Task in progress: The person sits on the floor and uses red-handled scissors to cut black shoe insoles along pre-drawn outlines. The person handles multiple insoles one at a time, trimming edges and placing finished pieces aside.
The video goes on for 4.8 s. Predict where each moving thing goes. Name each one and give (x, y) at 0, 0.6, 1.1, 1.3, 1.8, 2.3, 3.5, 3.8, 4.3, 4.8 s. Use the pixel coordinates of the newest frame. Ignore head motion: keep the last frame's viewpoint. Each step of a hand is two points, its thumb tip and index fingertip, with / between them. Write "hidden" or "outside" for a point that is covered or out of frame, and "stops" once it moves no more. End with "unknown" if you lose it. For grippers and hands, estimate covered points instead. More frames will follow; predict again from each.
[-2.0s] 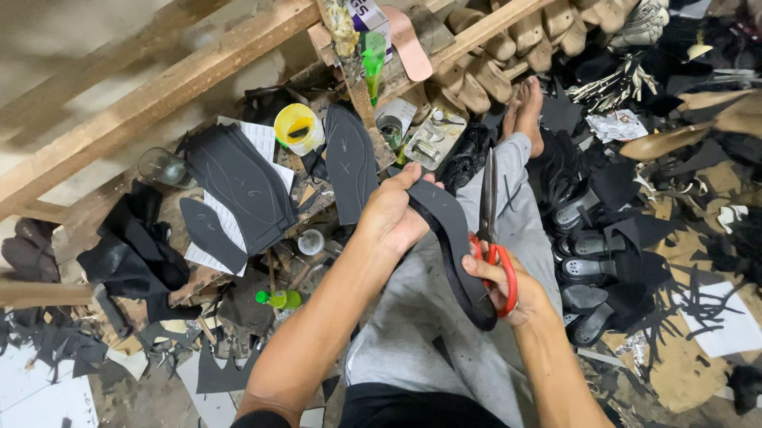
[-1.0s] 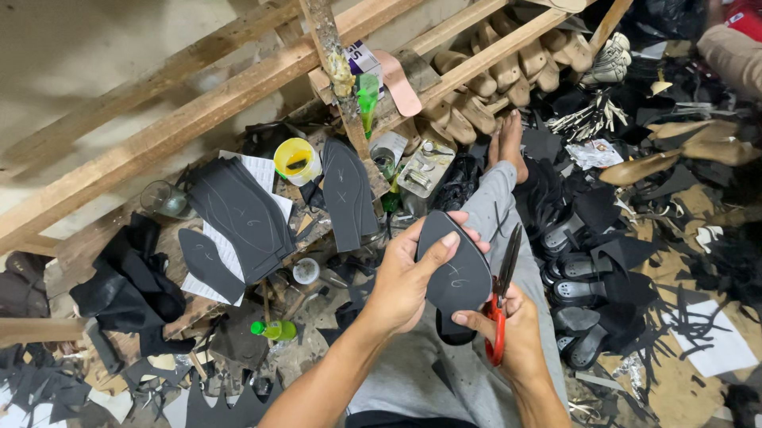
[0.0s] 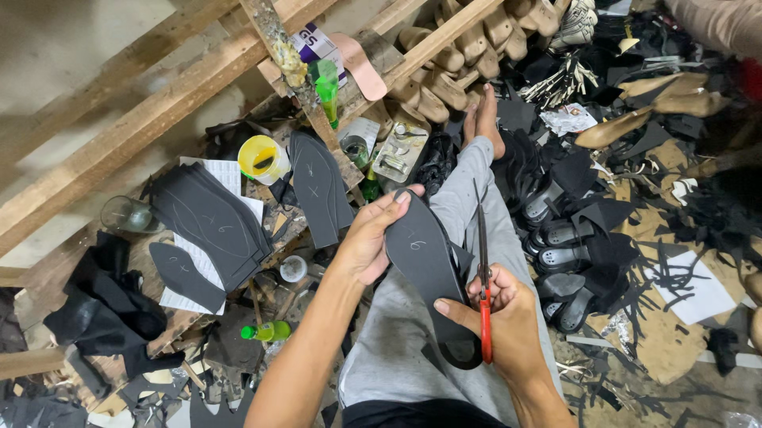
red-handled scissors: (485, 283) (517, 268) (467, 289) (457, 286) (462, 280) (483, 270) (457, 292) (456, 315) (416, 262) (389, 265)
black marked insole: (426, 262) (440, 245) (423, 279) (419, 296) (425, 302) (432, 302) (398, 239) (412, 261) (199, 242) (125, 279)
glossy black shoe sole: (435, 285) (448, 269) (429, 301) (423, 313) (408, 315) (377, 305) stops
left hand: (406, 198)/(419, 189) (449, 254)/(434, 204) (427, 281)/(417, 246) (394, 273)/(406, 257) (398, 286)/(400, 269) (379, 256)/(393, 238) (394, 240)/(395, 220) (408, 259)/(410, 234) (178, 271)/(156, 254) (52, 222)/(37, 206)
right hand: (441, 305)/(472, 295) (486, 274)/(498, 273) (441, 304)/(458, 294) (432, 308)/(450, 296) (436, 307)/(453, 294) (458, 315)/(469, 289) (436, 297)/(445, 294) (435, 309)/(430, 288) (401, 268)/(404, 282) (371, 273)/(377, 278)

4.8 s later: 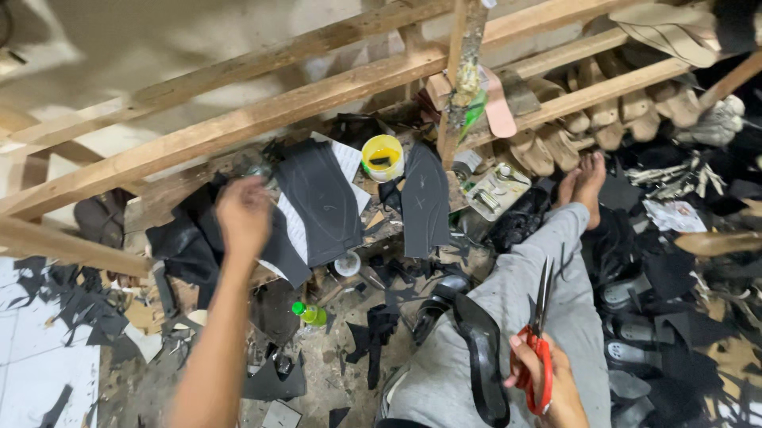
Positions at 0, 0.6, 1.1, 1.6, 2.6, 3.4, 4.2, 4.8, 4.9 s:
red-handled scissors: (536, 336) (533, 344) (542, 337) (548, 345) (606, 369) (567, 376) (566, 368) (562, 389) (561, 387)
black marked insole: (320, 202) (320, 202) (320, 202) (317, 193) (445, 281) (439, 277) (455, 279) (498, 234) (503, 238)
left hand: (264, 189)/(260, 172) (430, 220)/(418, 206) (403, 192)/(382, 175) (355, 203)/(324, 184) (535, 300)/(533, 272) (536, 296)/(540, 270) (546, 306)/(539, 281) (544, 294)/(546, 252) (550, 302)/(553, 259)
right hand: (515, 336)/(514, 342) (508, 346)/(516, 339) (519, 346)/(528, 337) (527, 359)/(534, 353) (573, 370)/(576, 379) (547, 369)/(546, 384) (549, 363)/(545, 384) (539, 395)/(542, 390) (538, 393)/(543, 388)

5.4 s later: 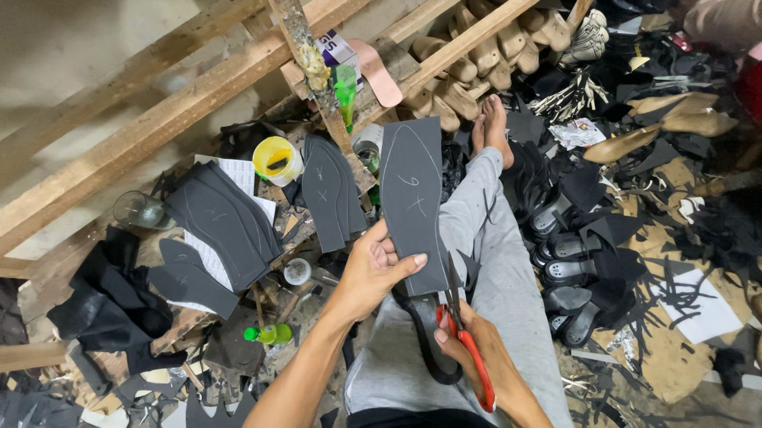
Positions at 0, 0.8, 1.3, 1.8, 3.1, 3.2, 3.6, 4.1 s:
red-handled scissors: (457, 321) (463, 317) (459, 321) (468, 332) (472, 323) (472, 324) (468, 316) (467, 315)
black marked insole: (413, 207) (429, 220) (417, 224) (424, 239) (430, 275) (430, 277) stops
left hand: (424, 261)/(420, 220) (434, 275)/(431, 236) (430, 269)/(422, 229) (436, 271)/(429, 241) (434, 259)/(430, 250) stops
right hand: (437, 330)/(443, 322) (441, 316)/(443, 312) (442, 320)/(451, 339) (441, 327)/(452, 341) (443, 314)/(435, 282) (444, 317)/(436, 287) (440, 319)/(428, 305) (442, 322)/(435, 303)

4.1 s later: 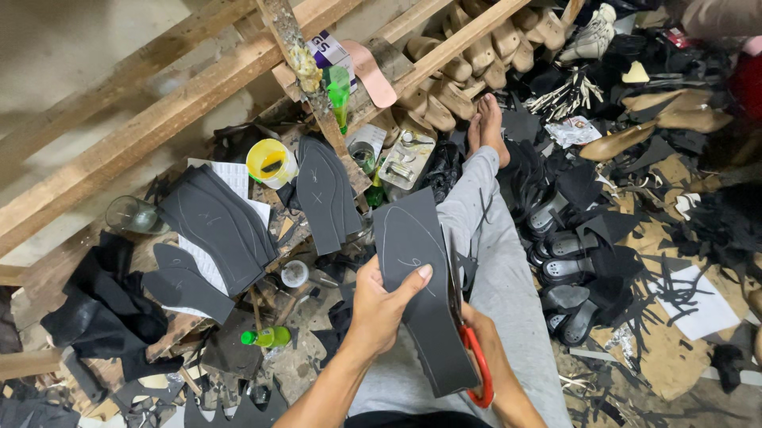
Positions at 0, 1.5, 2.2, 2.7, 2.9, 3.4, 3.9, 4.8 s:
red-handled scissors: (463, 323) (464, 320) (473, 318) (472, 318) (469, 318) (473, 319) (474, 321) (464, 306)
black marked insole: (421, 290) (419, 316) (422, 332) (413, 335) (407, 334) (402, 337) (399, 340) (371, 253)
left hand: (427, 270)/(424, 260) (432, 276)/(433, 258) (448, 301)/(448, 268) (444, 310)/(450, 282) (441, 309)/(448, 286) (439, 315)/(449, 286) (441, 322)/(455, 282) (429, 256)/(425, 253)
right hand: (438, 331)/(430, 311) (446, 326)/(442, 327) (453, 319)/(445, 316) (452, 322)/(444, 315) (450, 321)/(442, 317) (452, 322)/(448, 327) (456, 326)/(465, 340) (443, 307)/(447, 315)

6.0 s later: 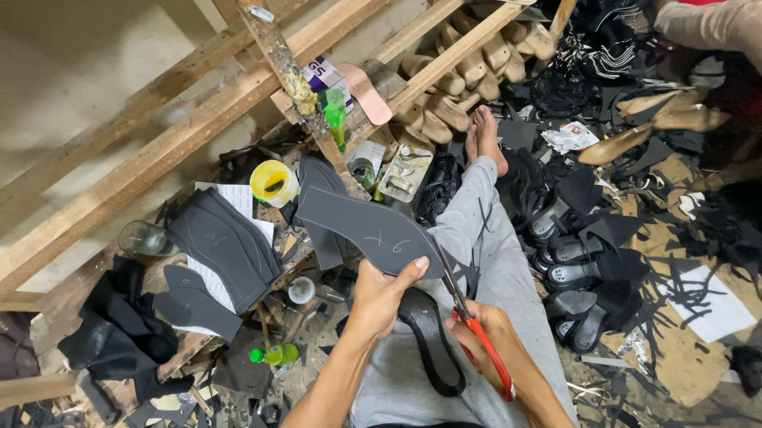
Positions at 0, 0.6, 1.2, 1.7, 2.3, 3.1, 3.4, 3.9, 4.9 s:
black marked insole: (369, 233) (377, 229) (397, 239) (404, 250) (408, 249) (420, 267) (418, 268) (426, 283) (435, 311)
left hand: (424, 263)/(419, 253) (413, 254)/(411, 241) (439, 274)/(435, 263) (438, 270)/(432, 259) (433, 261)/(425, 249) (440, 283)/(435, 261) (431, 275)/(429, 259) (438, 275)/(438, 261) (427, 249)/(433, 245)
right hand: (449, 321)/(461, 337) (446, 333)/(454, 344) (452, 325)/(459, 336) (448, 325)/(455, 334) (449, 333)/(452, 340) (447, 323)/(453, 339) (452, 330)/(464, 351) (456, 329)/(449, 334) (464, 321)/(447, 318)

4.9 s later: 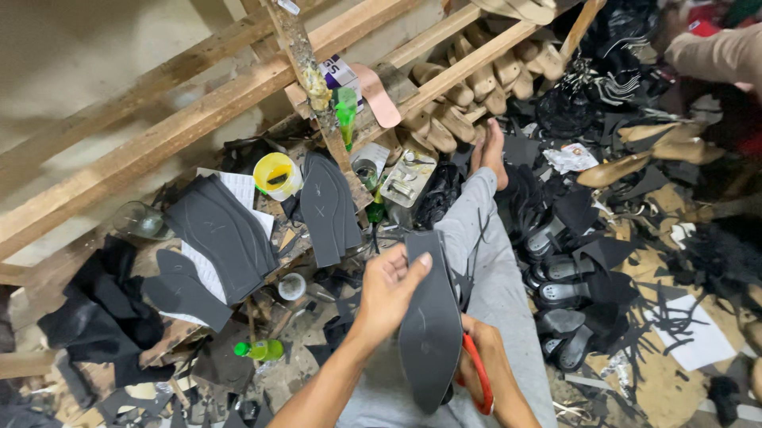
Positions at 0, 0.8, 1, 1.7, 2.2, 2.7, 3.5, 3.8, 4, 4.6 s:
red-handled scissors: (467, 335) (484, 316) (477, 309) (474, 320) (469, 316) (481, 316) (428, 298) (425, 299) (429, 299) (425, 306)
glossy black shoe sole: (443, 363) (443, 363) (443, 363) (443, 363) (443, 363) (365, 315) (251, 326) (244, 326) (289, 327) (308, 336)
black marked insole: (430, 321) (398, 209) (387, 251) (397, 275) (408, 295) (451, 305) (371, 296) stops
left hand: (427, 258)/(432, 255) (369, 242)/(369, 234) (415, 283)/(408, 270) (396, 276)/(388, 245) (401, 300)/(407, 281) (384, 290)/(385, 273) (358, 270)/(360, 249) (356, 269)/(359, 249) (358, 271)/(367, 254) (347, 271)/(366, 263)
right hand: (456, 332)/(439, 328) (461, 323)/(466, 338) (454, 319)/(451, 327) (443, 338)/(432, 323) (442, 339)/(433, 324) (455, 329)/(434, 313) (391, 306)/(411, 304) (387, 306)/(407, 303) (391, 306)/(410, 303) (391, 316)/(413, 311)

